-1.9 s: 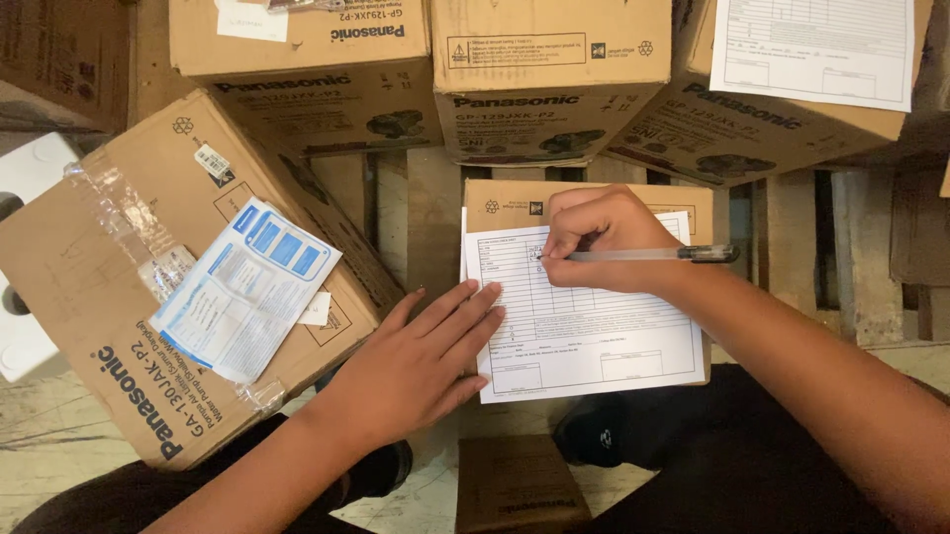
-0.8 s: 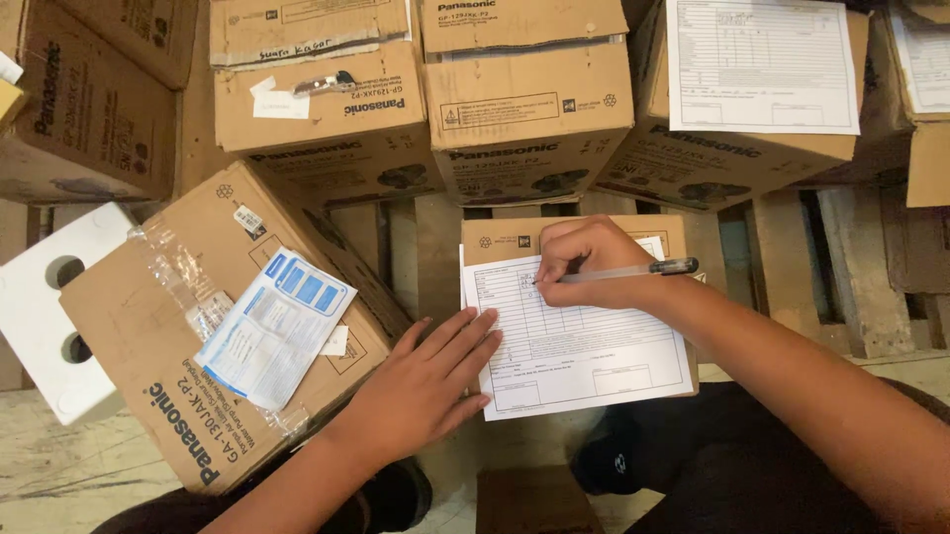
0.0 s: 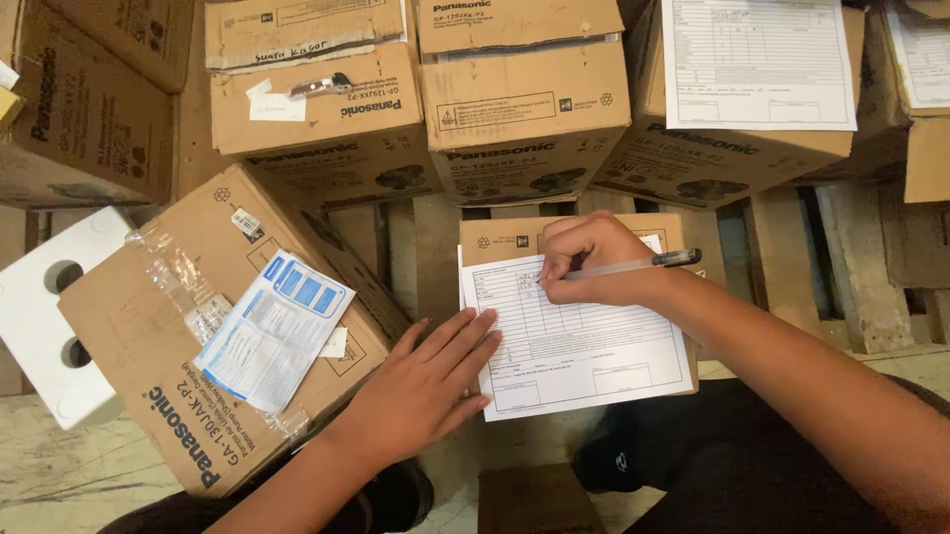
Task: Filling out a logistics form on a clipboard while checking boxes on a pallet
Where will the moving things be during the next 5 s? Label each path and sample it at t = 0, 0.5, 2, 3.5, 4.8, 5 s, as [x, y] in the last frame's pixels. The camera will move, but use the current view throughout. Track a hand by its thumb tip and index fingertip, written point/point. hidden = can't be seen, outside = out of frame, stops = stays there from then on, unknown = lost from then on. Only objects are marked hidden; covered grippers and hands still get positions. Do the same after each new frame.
clear pen with black cap: [619, 267] [618, 268] [637, 252] stops
left hand: [489, 400]/[497, 338] [488, 400]/[496, 337] [267, 318]/[233, 304] [479, 414]/[492, 359] stops

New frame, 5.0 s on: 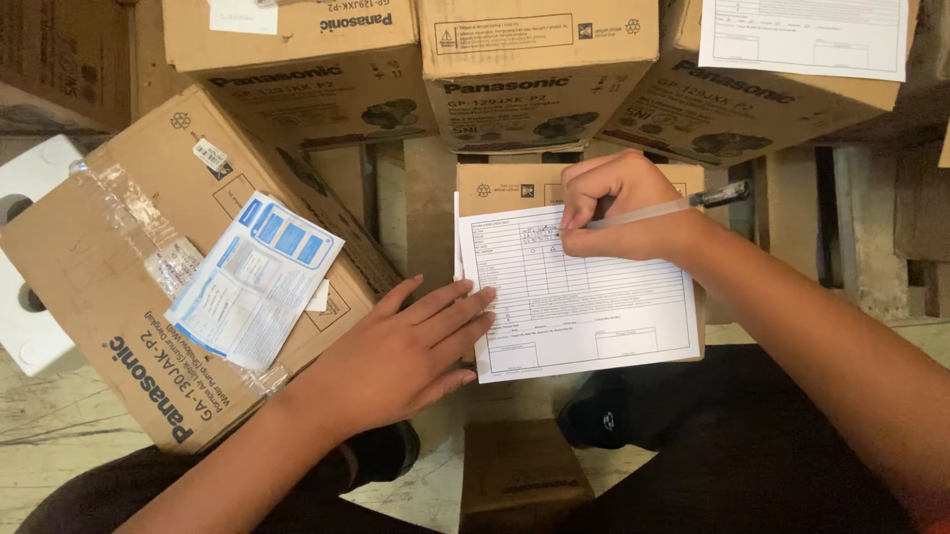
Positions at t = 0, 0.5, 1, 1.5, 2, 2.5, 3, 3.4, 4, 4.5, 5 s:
clear pen with black cap: [653, 211] [651, 211] [661, 207] [644, 228] [626, 216] [629, 216] [635, 215] [632, 217] [633, 217] [641, 225] [652, 235]
left hand: [472, 377]/[491, 319] [472, 377]/[489, 319] [469, 376]/[489, 324] [474, 376]/[490, 321] [442, 304]/[395, 225] [437, 301]/[388, 224] [483, 365]/[484, 282] [477, 366]/[486, 287] [478, 364]/[486, 287] [474, 365]/[485, 288] [468, 370]/[483, 288]
right hand: [571, 233]/[604, 231] [567, 238]/[602, 237] [559, 226]/[587, 229] [541, 239]/[564, 242] [552, 235]/[572, 234] [554, 231]/[573, 232] [553, 234]/[572, 235] [551, 234]/[570, 235] [550, 233]/[572, 234] [567, 243]/[582, 242] [550, 244]/[562, 241]

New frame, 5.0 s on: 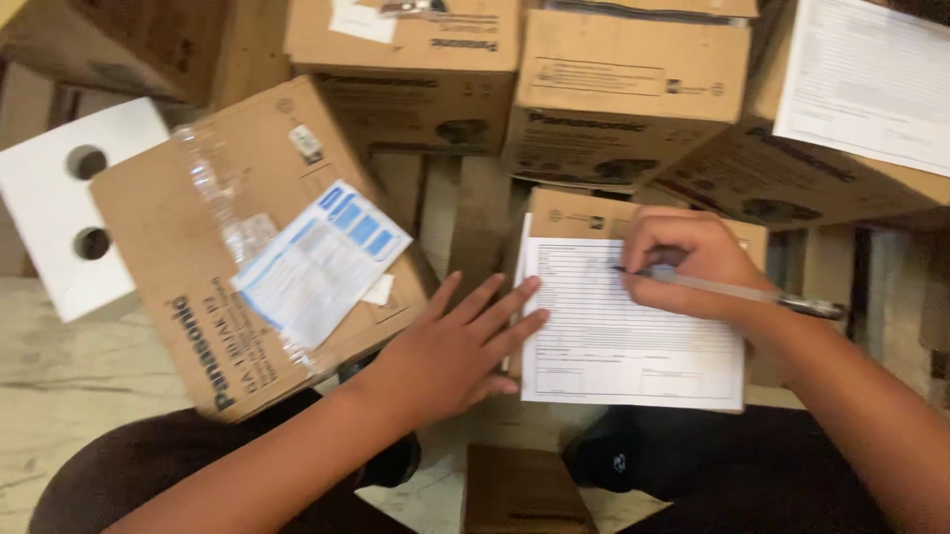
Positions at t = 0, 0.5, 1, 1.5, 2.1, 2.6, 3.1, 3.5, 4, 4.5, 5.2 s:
clear pen with black cap: [727, 289] [696, 288] [695, 287] [694, 288] [697, 291] [711, 274] [674, 267] [675, 265] [675, 267] [679, 274] [707, 301]
right hand: [621, 281]/[635, 280] [597, 287]/[620, 292] [600, 284]/[624, 291] [599, 286]/[625, 293] [606, 285]/[636, 289] [605, 285]/[638, 286] [602, 277]/[629, 280] [604, 275]/[627, 278] [604, 277]/[623, 280] stops

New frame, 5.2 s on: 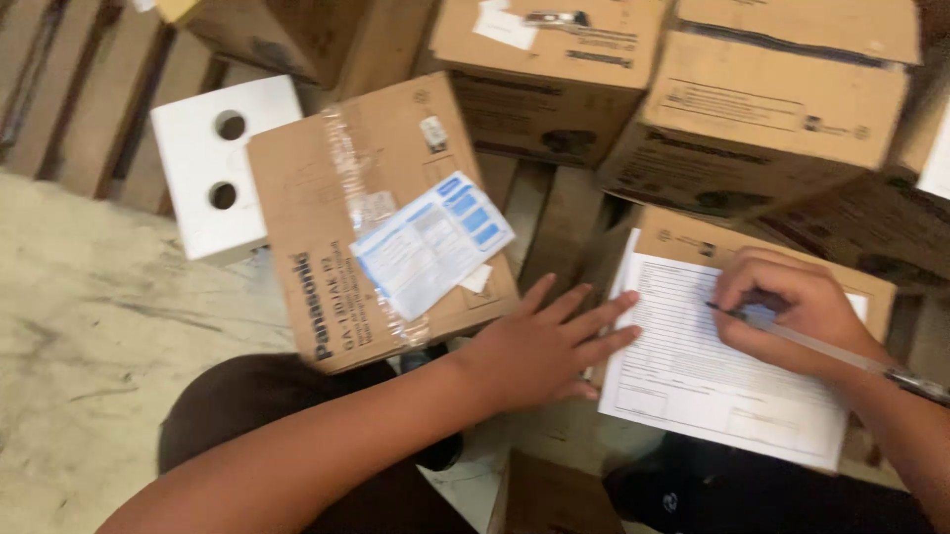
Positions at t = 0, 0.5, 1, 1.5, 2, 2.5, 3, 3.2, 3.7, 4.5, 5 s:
clear pen with black cap: [831, 350] [826, 336] [823, 338] [827, 335] [840, 337] [839, 334] [842, 337] [838, 331] [823, 333] [828, 333] [831, 330]
right hand: [710, 313]/[728, 319] [711, 314]/[742, 320] [709, 312]/[736, 322] [718, 315]/[753, 326] [715, 317]/[759, 321] [717, 309]/[744, 321] [712, 312]/[741, 318] [713, 314]/[746, 321] [716, 310]/[750, 322] [727, 313]/[757, 323] [728, 312]/[765, 324]

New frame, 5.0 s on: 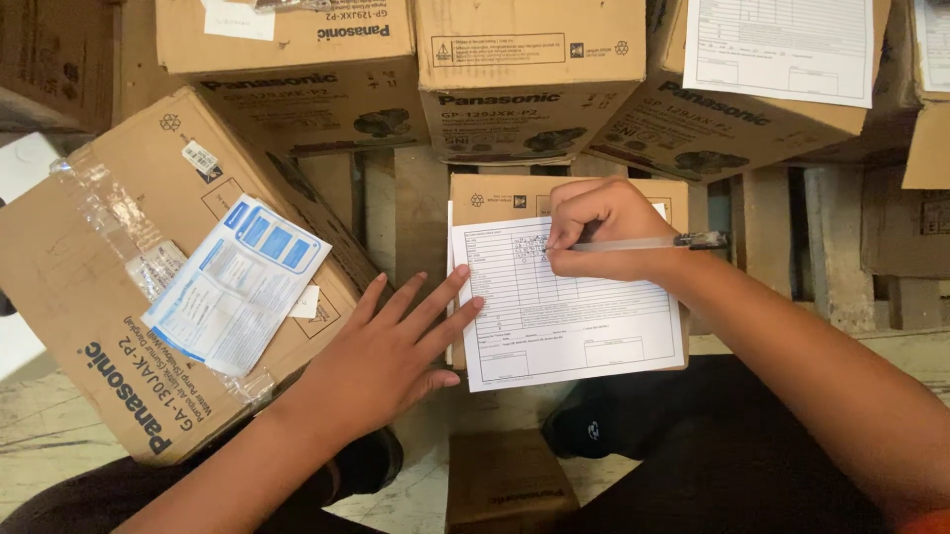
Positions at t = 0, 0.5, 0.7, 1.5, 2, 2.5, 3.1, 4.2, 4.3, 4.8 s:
clear pen with black cap: [635, 243] [646, 229] [663, 212] [625, 296] [595, 341] [622, 332] [768, 367] [572, 340] [572, 340] [598, 337]
white printed logistics form: [567, 297] [567, 297] [567, 297] [565, 296] [550, 319] stops
left hand: [455, 380]/[477, 303] [456, 381]/[476, 303] [454, 382]/[477, 304] [448, 387]/[472, 307] [448, 388]/[458, 297] [475, 424]/[496, 344] [479, 422]/[498, 345] [487, 418]/[504, 341] [486, 419]/[504, 340] [472, 420]/[496, 346]
right hand: [554, 254]/[582, 257] [556, 249]/[587, 251] [561, 234]/[594, 235] [571, 269]/[537, 208] [542, 316]/[514, 254] [545, 305]/[528, 255] [643, 296]/[630, 283] [518, 332]/[508, 298] [517, 328]/[511, 300] [517, 309]/[514, 308]

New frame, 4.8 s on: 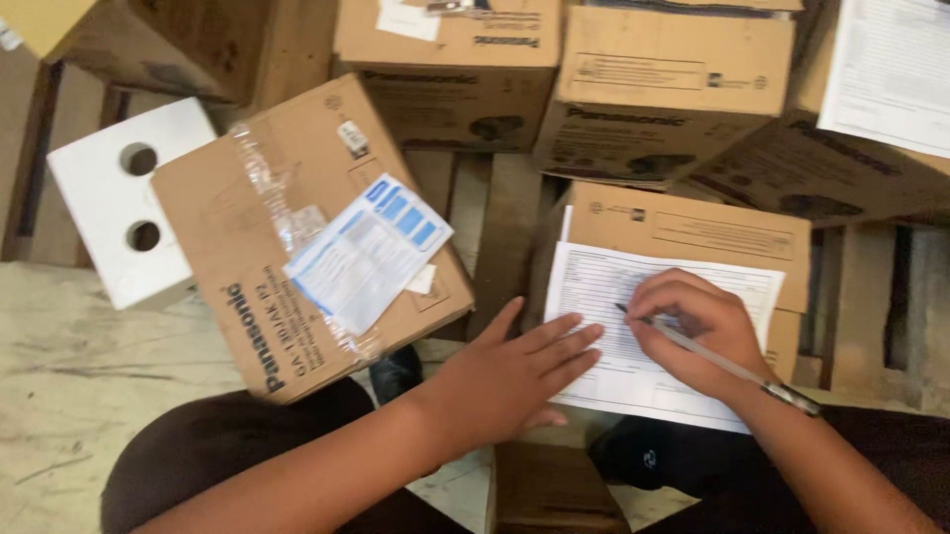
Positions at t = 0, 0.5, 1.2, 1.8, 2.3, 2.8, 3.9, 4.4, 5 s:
clear pen with black cap: [717, 359] [724, 356] [786, 342] [756, 329] [724, 339] [734, 332] hidden hidden [684, 268]
blue and white warranty card: [368, 252] [368, 252] [368, 252] [368, 252] [368, 252] [361, 245] [388, 269] stops
left hand: [562, 420]/[597, 353] [564, 424]/[599, 354] [563, 422]/[599, 355] [564, 423]/[600, 353] [562, 422]/[600, 352] [487, 273]/[487, 220] [394, 188]/[345, 123] [304, 146]/[250, 124] [319, 131]/[255, 96]
right hand: [631, 320]/[630, 318] [639, 317]/[632, 313] [673, 308]/[687, 310] [648, 310]/[663, 314] [626, 300]/[643, 310] [632, 305]/[647, 310] unknown

